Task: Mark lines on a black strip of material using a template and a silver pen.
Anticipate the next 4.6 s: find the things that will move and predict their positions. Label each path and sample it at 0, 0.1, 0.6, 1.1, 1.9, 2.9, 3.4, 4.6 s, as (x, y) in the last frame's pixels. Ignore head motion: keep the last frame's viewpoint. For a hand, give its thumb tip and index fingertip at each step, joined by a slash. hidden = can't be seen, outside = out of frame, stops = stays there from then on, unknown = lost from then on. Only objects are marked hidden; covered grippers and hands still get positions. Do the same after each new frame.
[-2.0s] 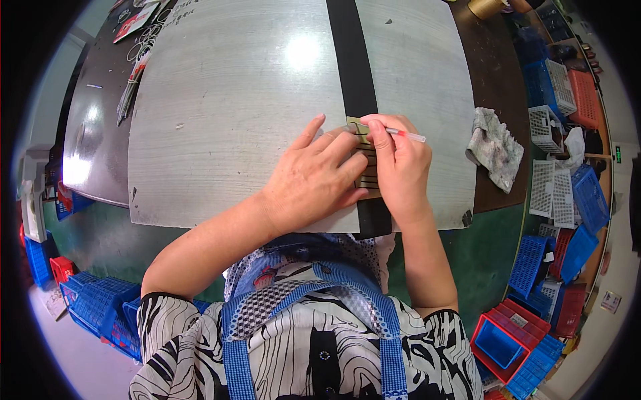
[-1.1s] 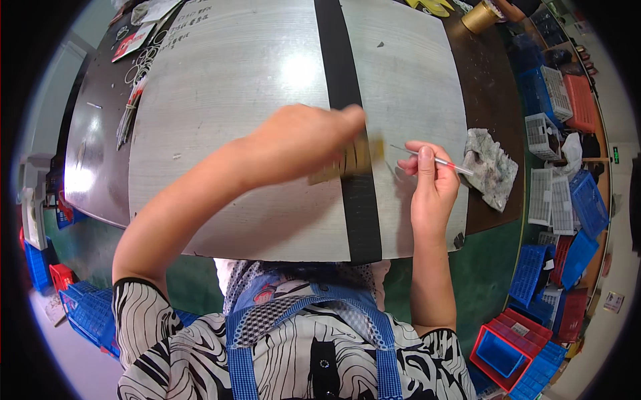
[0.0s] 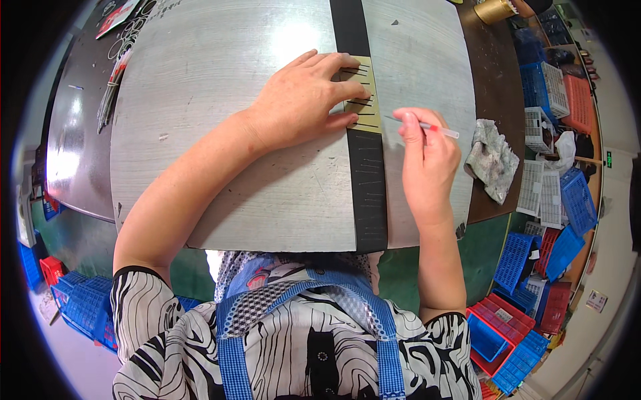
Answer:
yellow slotted template: (361, 94) (362, 94) (363, 94) (364, 94) (363, 96) (362, 102) (289, 49) (366, 176)
silver pen with red band: (424, 125) (403, 124) (416, 102) (413, 94) (393, 70) (415, 55) (390, 117) (405, 228)
long black strip: (365, 138) (365, 138) (365, 138) (365, 138) (365, 138) (365, 138) (356, 121) (361, 119)
left hand: (348, 116)/(362, 94) (349, 117)/(362, 95) (352, 120)/(365, 73) (354, 119)/(367, 65) (353, 119)/(363, 45) (354, 87)/(368, 79) (285, 66)/(298, 44) (353, 193)/(377, 172)
right hand: (396, 118)/(391, 120) (384, 115)/(376, 120) (394, 93)/(387, 100) (396, 84)/(387, 91) (378, 60)/(373, 69) (400, 44)/(388, 53) (374, 104)/(370, 103) (382, 218)/(383, 216)

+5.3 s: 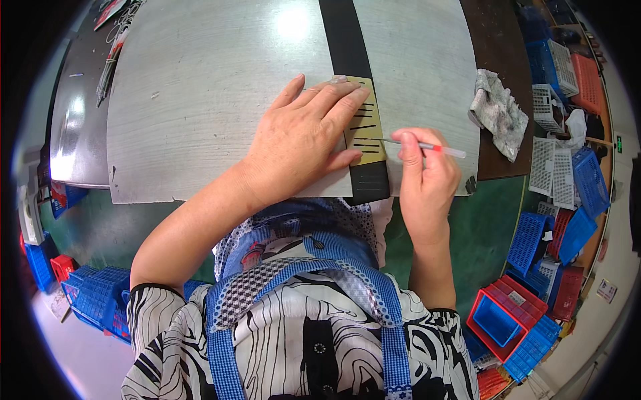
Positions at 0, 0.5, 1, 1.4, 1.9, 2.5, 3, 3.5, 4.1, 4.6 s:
yellow slotted template: (362, 120) (361, 122) (363, 121) (363, 122) (361, 121) (365, 135) (347, 35) (348, 50) (350, 53) (354, 51)
silver pen with red band: (423, 145) (396, 128) (416, 112) (401, 101) (412, 81) (434, 90) (424, 86) (398, 88) (399, 56) (407, 47)
left hand: (351, 149)/(367, 91) (353, 153)/(363, 78) (350, 153)/(359, 74) (353, 155)/(361, 79) (354, 158)/(362, 117) (357, 111)/(374, 103) (333, 57)/(350, 32) (334, 72)/(349, 52) (345, 79)/(351, 38) (345, 78)/(351, 29)
right hand: (401, 136)/(395, 139) (378, 118)/(373, 121) (388, 101)/(384, 107) (379, 90)/(374, 99) (387, 71)/(384, 80) (416, 76)/(403, 85) (413, 72)/(391, 75) (375, 74)/(367, 82) (374, 47)/(368, 59) (384, 40)/(380, 50)

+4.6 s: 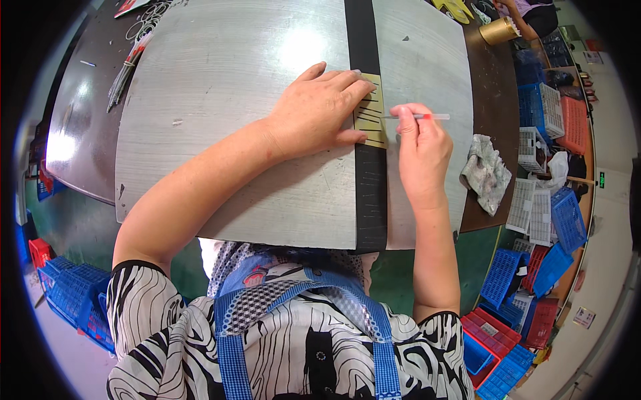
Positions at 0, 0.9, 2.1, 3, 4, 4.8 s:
yellow slotted template: (370, 110) (372, 111) (369, 116) (357, 41) (362, 54) (365, 53)
silver pen with red band: (418, 116) (409, 89) (390, 75) (419, 83) (400, 68) (395, 42)
left hand: (357, 135)/(370, 88) (359, 133)/(371, 66) (354, 138)/(365, 110) (349, 50)/(357, 37) (354, 69)/(358, 54) (355, 71)/(362, 21)
right hand: (400, 108)/(393, 114) (391, 81)/(386, 85) (380, 67)/(373, 77) (412, 70)/(391, 73) (390, 58)/(381, 66) (380, 35)/(374, 46)

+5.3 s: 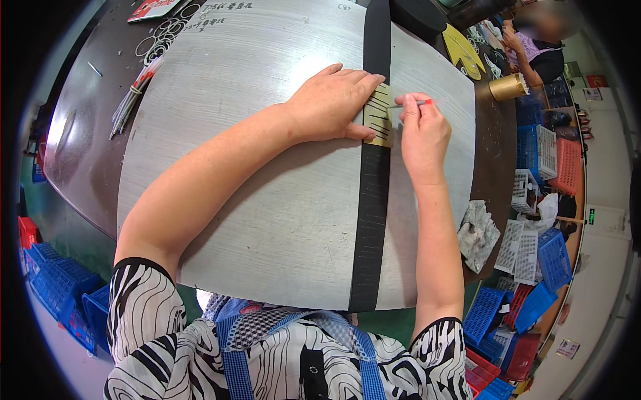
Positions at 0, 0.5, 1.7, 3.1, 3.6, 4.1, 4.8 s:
yellow slotted template: (378, 115) (378, 116) (334, 106) (362, 244) (361, 245) (362, 248) (363, 250)
silver pen with red band: (418, 103) (406, 93) (389, 102) (399, 300) (389, 287) (401, 275) (391, 261)
long black strip: (375, 177) (375, 177) (365, 157) (376, 228) stops
left hand: (367, 133)/(379, 76) (366, 133)/(379, 76) (323, 109)/(337, 85) (339, 265)/(366, 250) (342, 266)/(367, 247) (344, 267)/(372, 229) (344, 269)/(377, 219)
right hand: (405, 94)/(397, 101) (396, 85)/(388, 90) (389, 84)/(384, 80) (382, 290)/(375, 285) (376, 279)/(371, 276) (381, 265)/(377, 263) (379, 252)/(374, 250)

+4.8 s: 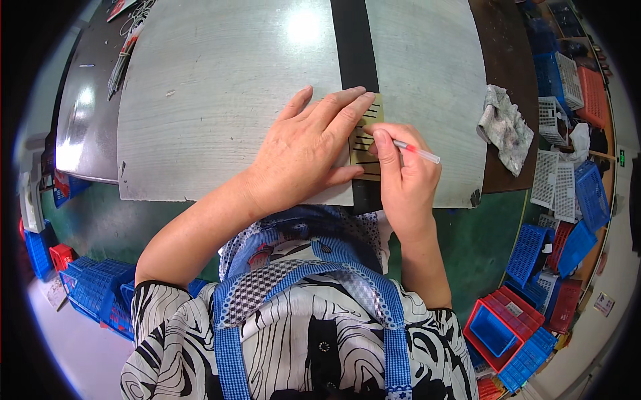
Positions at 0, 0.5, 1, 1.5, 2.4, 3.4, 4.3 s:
yellow slotted template: (367, 137) (366, 138) (369, 139) (366, 139) (358, 56) (361, 62) (363, 63)
silver pen with red band: (402, 144) (416, 122) (408, 116) (423, 102) (424, 106) (414, 74) (399, 44)
left hand: (352, 168)/(371, 93) (352, 172)/(367, 86) (352, 174)/(369, 96) (352, 153)/(369, 139) (342, 74)/(362, 55) (350, 87)/(360, 46) (352, 87)/(364, 25)
right hand: (384, 132)/(379, 135) (387, 113)/(385, 116) (388, 103)/(384, 110) (401, 91)/(396, 100) (408, 91)/(388, 93) (391, 65)/(389, 74) (377, 38)/(375, 47)

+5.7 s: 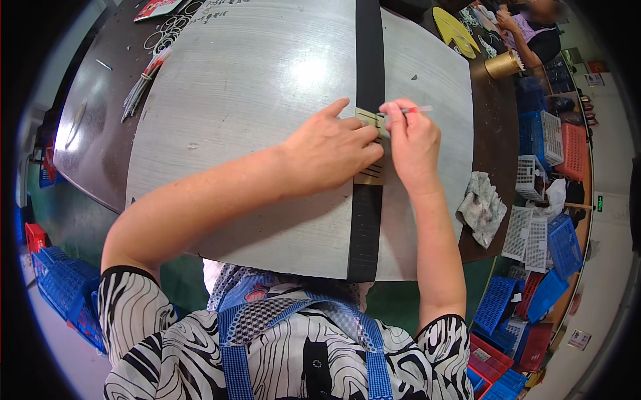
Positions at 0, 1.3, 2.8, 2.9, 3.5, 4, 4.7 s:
yellow slotted template: (370, 146) (373, 88) (373, 91) (373, 91) (375, 92) (373, 92) (371, 88)
silver pen with red band: (405, 110) (411, 116) (400, 79) (405, 76) (401, 67) (399, 64) (412, 56)
left hand: (359, 163)/(365, 153) (363, 99)/(375, 85) (362, 106)/(378, 59) (361, 107)/(378, 58) (363, 108)/(375, 47) (362, 108)/(371, 45) (361, 108)/(368, 84)
right hand: (392, 105)/(387, 112) (396, 104)/(387, 110) (388, 71)/(382, 77) (390, 70)/(387, 77) (389, 58)/(382, 65) (385, 55)/(379, 62) (397, 51)/(390, 57)

